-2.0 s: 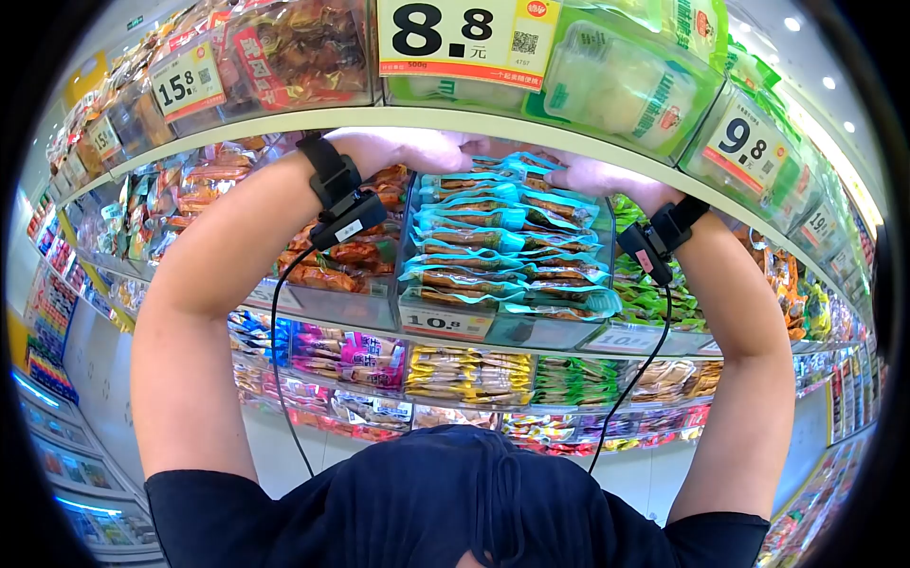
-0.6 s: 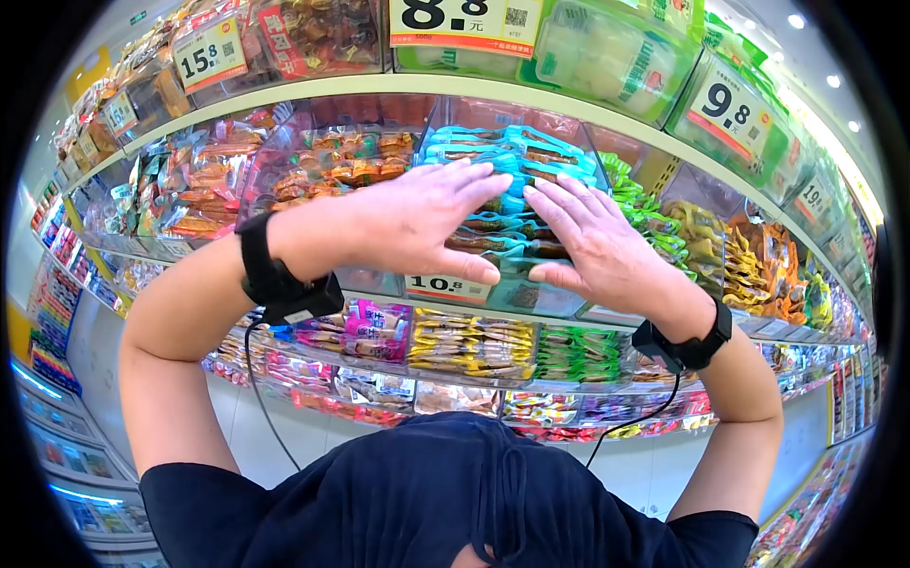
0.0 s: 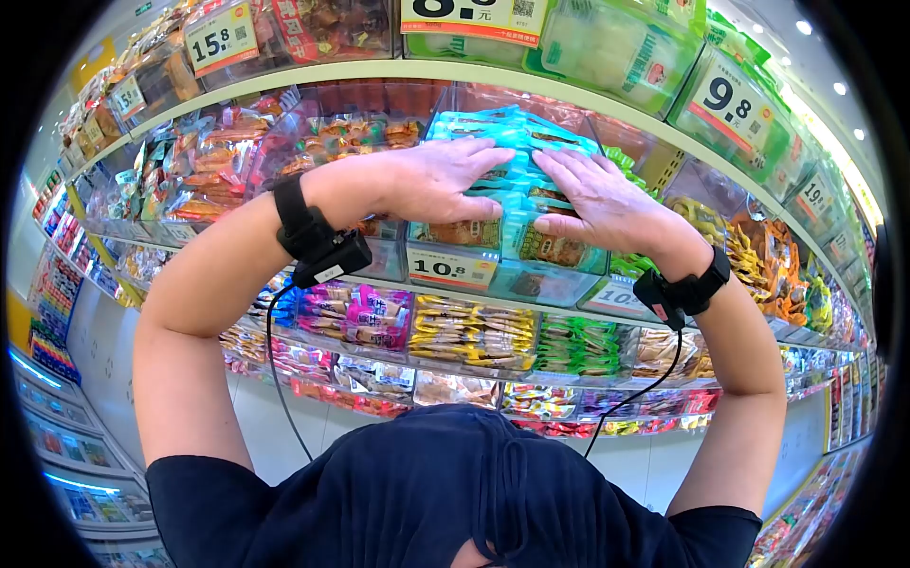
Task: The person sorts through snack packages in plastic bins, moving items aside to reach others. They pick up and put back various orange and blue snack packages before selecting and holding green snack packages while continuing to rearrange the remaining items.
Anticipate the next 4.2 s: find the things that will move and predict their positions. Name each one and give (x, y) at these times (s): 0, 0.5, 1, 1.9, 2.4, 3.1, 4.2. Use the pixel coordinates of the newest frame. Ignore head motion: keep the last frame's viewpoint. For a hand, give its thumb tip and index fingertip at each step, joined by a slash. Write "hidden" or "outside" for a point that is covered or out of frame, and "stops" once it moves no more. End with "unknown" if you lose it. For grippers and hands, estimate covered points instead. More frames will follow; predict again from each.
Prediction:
bunch of blue snack packets: (512, 185) (520, 184) (525, 190) (540, 185) stops
light green snack packet: hidden hidden hidden (625, 168) (625, 168) (612, 159) (625, 211)
right hand: (540, 225)/(544, 154) (551, 188)/(556, 135) (564, 172)/(563, 142) (682, 257)/(690, 260) (649, 182)/(646, 162) (623, 149)/(608, 126) (627, 206)/(614, 196)

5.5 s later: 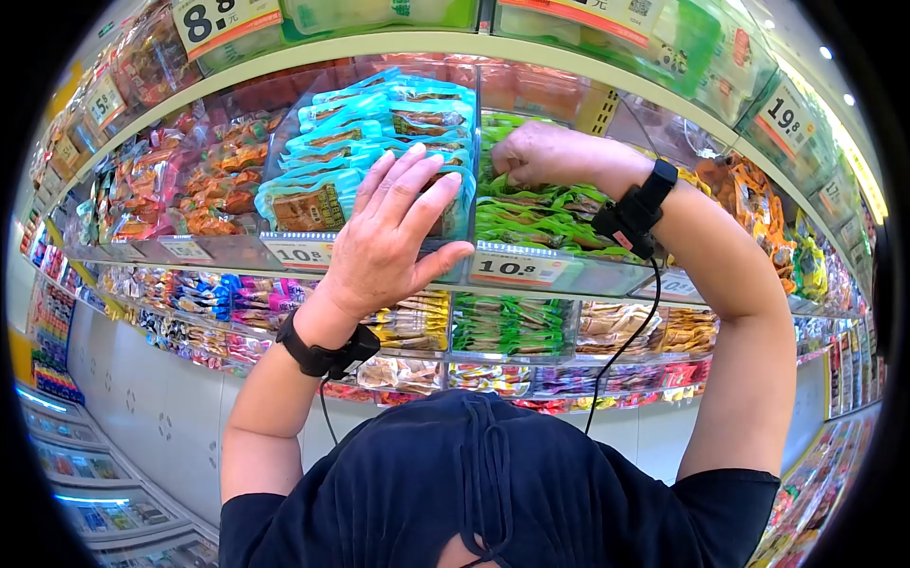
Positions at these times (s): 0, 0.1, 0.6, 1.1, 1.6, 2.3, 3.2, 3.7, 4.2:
right hand: (515, 180)/(511, 168) (521, 172)/(519, 159) (552, 163)/(547, 156) (553, 222)/(553, 210) (571, 317)/(584, 319) (409, 342)/(412, 333) (424, 338)/(430, 336) (395, 270)/(405, 256) (403, 248)/(409, 235)

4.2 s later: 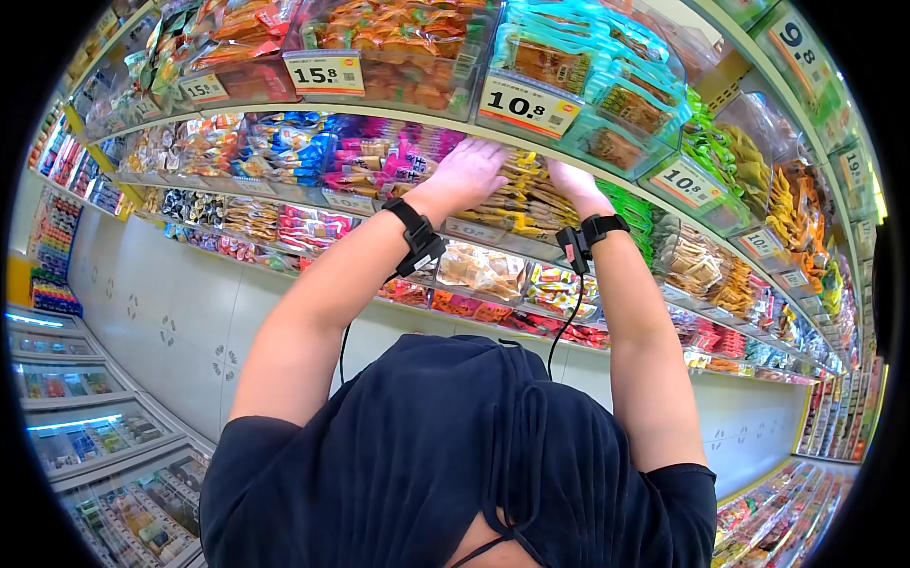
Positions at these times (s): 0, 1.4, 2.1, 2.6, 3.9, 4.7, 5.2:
left hand: (506, 176)/(508, 153) (505, 224)/(521, 189) (541, 220)/(555, 190) (594, 251)/(598, 243) (600, 252)/(601, 242) (585, 287)/(589, 279) (589, 284)/(595, 276)
right hand: (542, 145)/(546, 136) (562, 235)/(563, 229) (632, 270)/(628, 260) (643, 268)/(639, 255) (635, 263)/(634, 256) (602, 256)/(597, 229) (602, 242)/(600, 231)

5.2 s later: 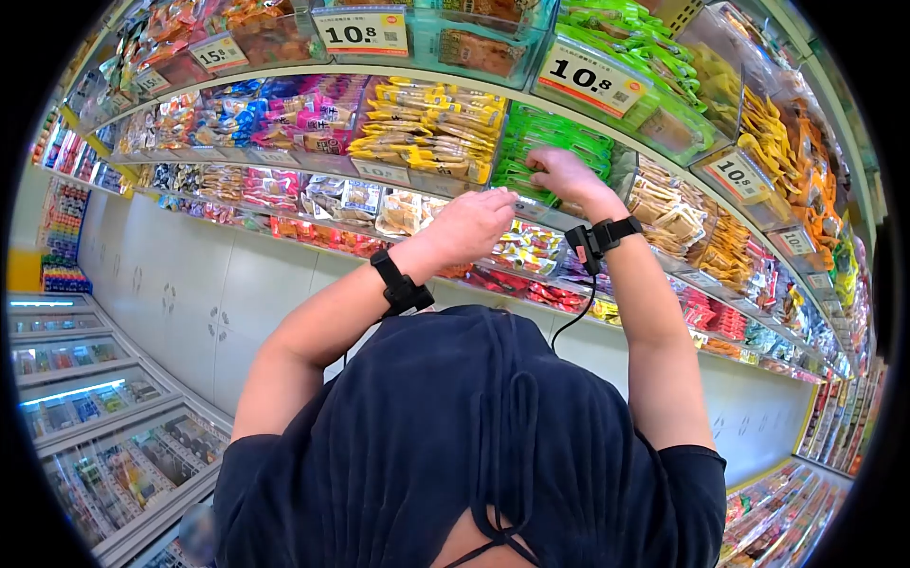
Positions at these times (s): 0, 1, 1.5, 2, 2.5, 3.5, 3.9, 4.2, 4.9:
stack of green snack packets: hidden (563, 198) (563, 198) (563, 198) (563, 198) (568, 190) (599, 168) (573, 167) (526, 178)
left hand: (501, 222)/(509, 213) (528, 197)/(543, 162) (527, 196)/(533, 168) (526, 197)/(532, 166) (525, 197)/(530, 166) (526, 196)/(529, 166) (548, 178)/(547, 145) (573, 131)/(579, 144) (536, 164)/(529, 152)
right hand: (534, 179)/(533, 168) (583, 191)/(585, 186) (581, 214)/(579, 173) (574, 213)/(575, 180) (573, 211)/(569, 178) (574, 204)/(572, 174) (605, 173)/(602, 164) (579, 159)/(566, 146) (552, 173)/(560, 171)

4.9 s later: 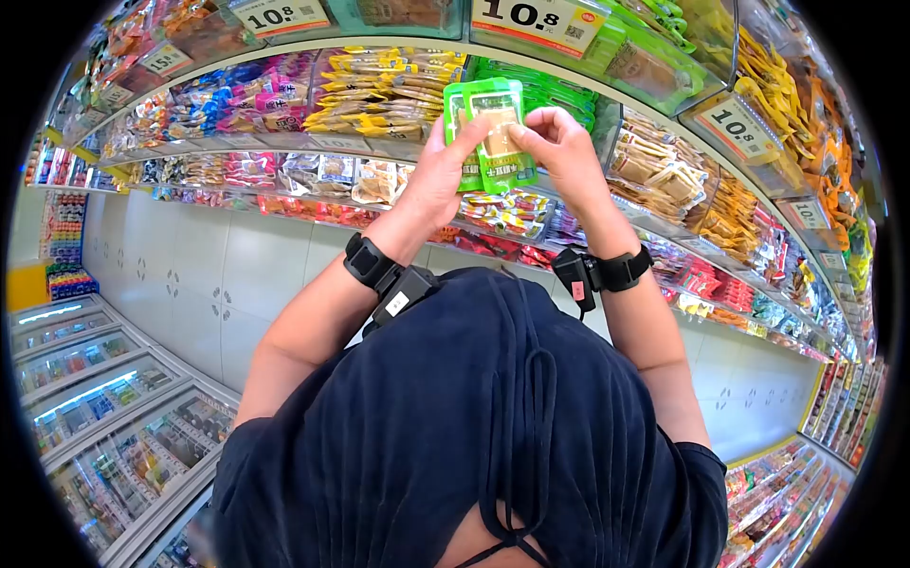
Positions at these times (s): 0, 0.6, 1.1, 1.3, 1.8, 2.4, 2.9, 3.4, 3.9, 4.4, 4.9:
stack of green snack packets: (481, 136) (454, 151) (416, 171) (413, 175) (419, 176) (463, 168) (454, 170) (410, 171) (413, 174) (421, 179) (429, 180)
green dried tofu packet: (499, 133) (530, 130) (546, 160) (545, 162) (548, 172) hidden hidden hidden hidden hidden hidden
green dried tofu packet: hidden (448, 150) (405, 173) (402, 175) (407, 176) (456, 168) (480, 171) (563, 137) (552, 147) (555, 160) (556, 165)
green dried tofu packet: hidden hidden hidden hidden hidden hidden hidden (403, 176) (404, 178) (414, 183) (420, 184)
left hand: (484, 119)/(484, 107) (448, 137)/(455, 119) (399, 164)/(413, 145) (394, 169)/(408, 150) (399, 170)/(411, 150) (459, 160)/(452, 129) (435, 150)/(438, 128) (387, 154)/(400, 134) (387, 156)/(404, 137) (396, 163)/(408, 143) (405, 162)/(416, 139)
right hand: (510, 128)/(523, 126) (551, 117)/(544, 123) (553, 162)/(551, 155) (546, 169)/(546, 163) (549, 172)/(546, 166) (488, 176)/(517, 173) (485, 179)/(480, 159) (568, 137)/(564, 120) (557, 150)/(550, 133) (552, 162)/(550, 161) (555, 164)/(552, 163)

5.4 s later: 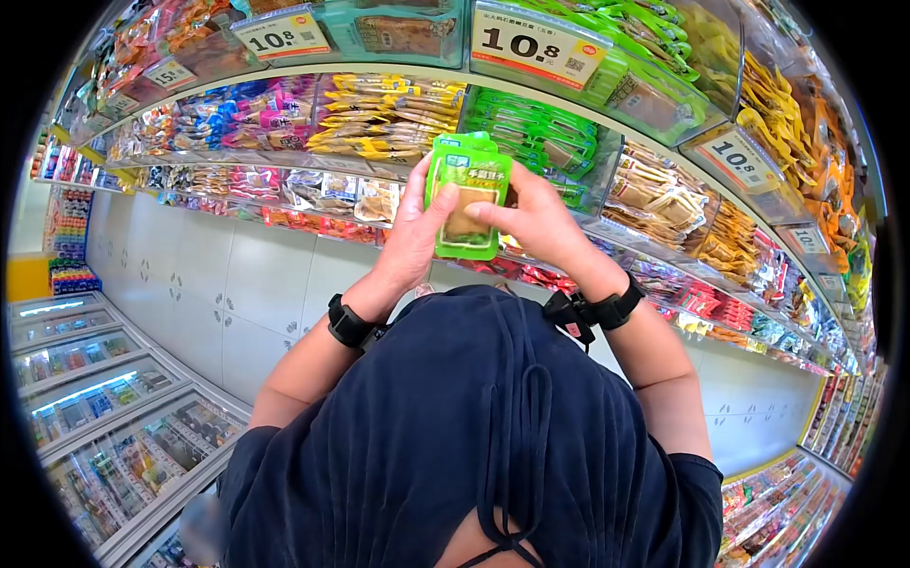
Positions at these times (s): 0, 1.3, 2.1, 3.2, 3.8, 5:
stack of green snack packets: (466, 196) (431, 202) (443, 206) (426, 201) (426, 205) hidden
green dried tofu packet: (471, 204) (551, 179) hidden hidden hidden hidden
green dried tofu packet: hidden (424, 204) (437, 207) (563, 138) (560, 156) (557, 166)
left hand: (452, 183)/(445, 152) (416, 188)/(420, 162) (430, 192)/(432, 164) (408, 186)/(419, 169) (405, 190)/(419, 174) unknown
right hand: (473, 204)/(476, 171) (556, 189)/(544, 175) (552, 172)/(550, 165) (573, 142)/(567, 126) (571, 156)/(557, 142) (564, 167)/(550, 156)

